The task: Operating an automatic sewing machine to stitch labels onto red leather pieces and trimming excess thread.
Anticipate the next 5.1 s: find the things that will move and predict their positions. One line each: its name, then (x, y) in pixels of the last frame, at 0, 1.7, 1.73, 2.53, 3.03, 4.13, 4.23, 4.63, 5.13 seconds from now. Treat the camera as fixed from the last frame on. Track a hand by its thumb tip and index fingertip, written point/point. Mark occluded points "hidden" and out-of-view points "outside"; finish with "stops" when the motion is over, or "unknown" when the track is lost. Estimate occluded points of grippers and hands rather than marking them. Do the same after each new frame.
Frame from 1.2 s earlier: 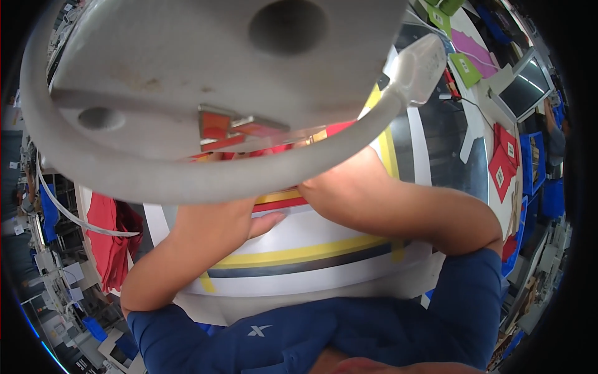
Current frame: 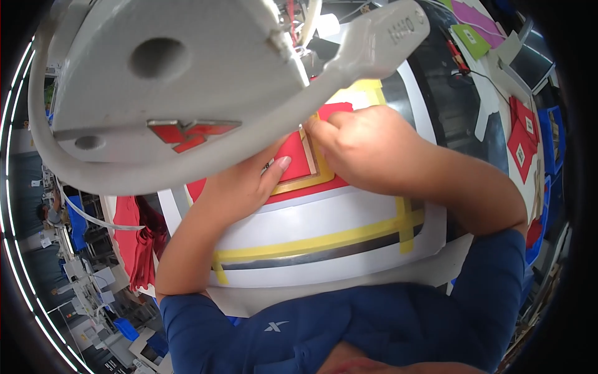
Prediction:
red leather panel with labeled pocket: (290, 154) (292, 155) (293, 156) (289, 151) (279, 130) (281, 112) (274, 114) (288, 103) (310, 90)
left hand: (289, 163)/(287, 130) (279, 171)/(284, 136) (279, 171)/(284, 137) (277, 170)/(283, 132) (258, 144)/(264, 121) (215, 134)/(212, 125) (186, 135)/(180, 124) (197, 125)/(194, 112) (228, 119)/(227, 101)
right hand: (336, 152)/(332, 137) (345, 193)/(332, 184) (345, 194)/(333, 185) (337, 196)/(326, 183) (322, 177)/(314, 162) (336, 180)/(317, 156) (337, 181)/(318, 158) (363, 180)/(339, 145) (390, 228)/(379, 201)

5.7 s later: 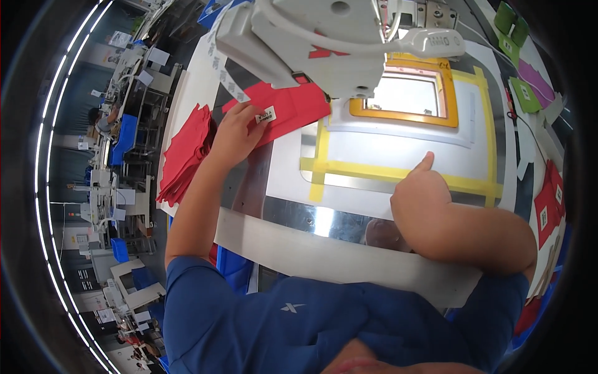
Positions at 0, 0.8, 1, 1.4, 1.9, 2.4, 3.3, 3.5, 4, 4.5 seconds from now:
red leather panel with labeled pocket: (278, 109) (187, 160) (167, 225) (195, 282) hidden hidden hidden hidden hidden hidden
white backing strip: (525, 152) (525, 152) (525, 152) (525, 152) (525, 152) (523, 150) (523, 153) (482, 135) (389, 130) (397, 125)
left hand: (259, 122)/(255, 110) (161, 171)/(161, 157) (152, 226)/(152, 219) (175, 259)/(176, 259) (243, 161)/(243, 147) (388, 183)/(402, 163) (384, 188)/(398, 172) (391, 192)/(411, 174) (357, 181)/(354, 143) (388, 215)/(409, 159)
right hand: (425, 221)/(420, 199) (433, 206)/(431, 187) (431, 203)/(431, 193) (427, 189)/(434, 187) (421, 211)/(424, 193) (520, 167)/(526, 175) (520, 166)/(523, 176) (475, 166)/(482, 170) (441, 157)/(444, 154) (430, 178)/(433, 169)

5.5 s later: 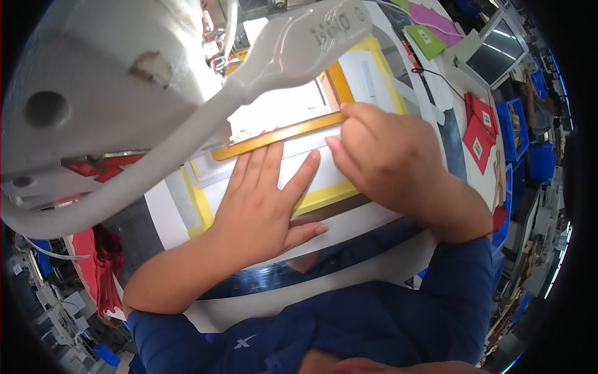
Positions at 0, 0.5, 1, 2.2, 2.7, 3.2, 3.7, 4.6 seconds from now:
white backing strip: (283, 120) (278, 118) (268, 127) (283, 114) stops
plain notched red leather panel: hidden hidden (91, 255) (91, 255) (88, 249) (65, 211) (149, 189) (165, 165)
left hand: (316, 226)/(312, 157) (323, 217)/(318, 148) (324, 218)/(312, 153) (116, 235)/(109, 225) (93, 269)/(96, 267) (95, 236)/(86, 231) (214, 238)/(198, 213) (166, 231)/(139, 206)
right hand: (342, 154)/(349, 146) (351, 131)/(341, 117) (344, 133)/(335, 121) (335, 151)/(324, 141) (335, 172)/(333, 163) (283, 210)/(277, 202) (252, 234)/(232, 218) (271, 193)/(265, 174)

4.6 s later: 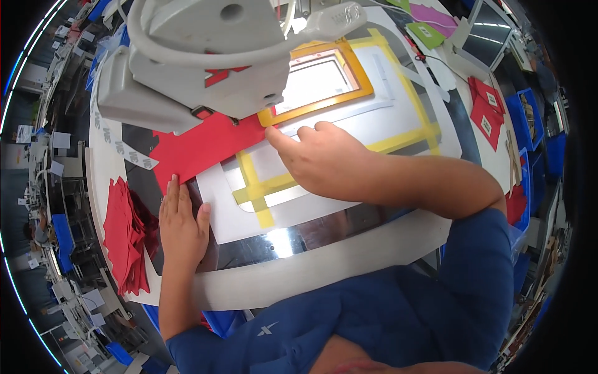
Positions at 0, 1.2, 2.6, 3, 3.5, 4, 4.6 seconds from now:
plain notched red leather panel: (211, 143) (312, 91) (312, 91) (311, 89) (311, 88) (310, 87) (321, 114)
left hand: (205, 205)/(181, 183) (278, 205)/(264, 156) (283, 195)/(258, 144) (272, 195)/(247, 147) (274, 194)/(251, 146) (281, 188)/(257, 144) (273, 156)/(257, 111)
right hand: (306, 163)/(300, 149) (398, 131)/(394, 120) (389, 139)/(393, 120) (379, 141)/(384, 126) (376, 123)/(381, 88) (381, 129)/(384, 105) (433, 108)/(438, 104)

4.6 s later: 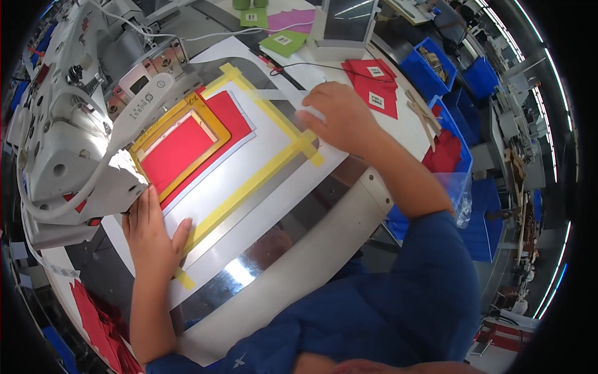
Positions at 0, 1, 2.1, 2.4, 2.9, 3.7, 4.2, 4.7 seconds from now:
small red leather piece with label: (376, 99) (266, 110) (171, 171) (169, 179) (167, 179) (172, 171) stops
left hand: (179, 223)/(149, 188) (205, 224)/(177, 201) (192, 226)/(162, 194) (188, 229)/(160, 196) (189, 229)/(160, 196) (193, 230)/(161, 195) (172, 220)/(151, 198) (179, 219)/(165, 192)
right hand: (305, 114)/(311, 107) (277, 105)/(284, 101) (174, 151)/(162, 150) (171, 163)/(151, 162) (168, 161)/(155, 163) (167, 152)/(149, 160) (163, 160)/(149, 166) (169, 158)/(158, 163)

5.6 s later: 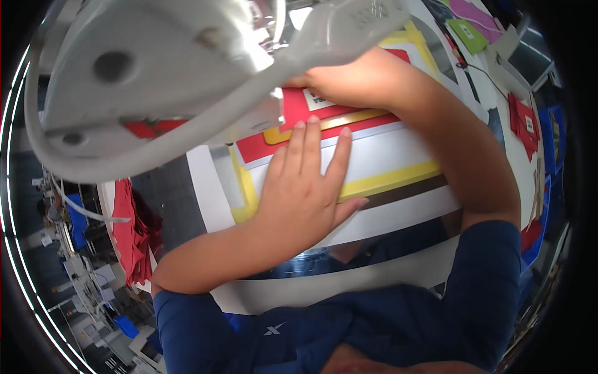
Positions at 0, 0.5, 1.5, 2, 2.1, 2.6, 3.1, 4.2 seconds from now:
plain notched red leather panel: (332, 131) (332, 131) (332, 131) (332, 131) (332, 131) (332, 131) (332, 131) (331, 148)
small red leather piece with label: (313, 100) (333, 109) hidden hidden (330, 115) (330, 132) (325, 136) (316, 121)
left hand: (349, 194)/(339, 132) (365, 192)/(353, 129) (366, 186)/(355, 126) (365, 196)/(358, 134) (364, 203)/(359, 141) (358, 237)/(367, 180) (350, 245)/(361, 186) (250, 184)/(242, 170)
right hand: (305, 80)/(284, 79) (326, 79)/(306, 78) (311, 76)/(314, 67) (316, 79)/(315, 69) (316, 82)/(313, 72) (330, 119)/(310, 113) (330, 126)/(325, 119) (434, 37)/(436, 38)

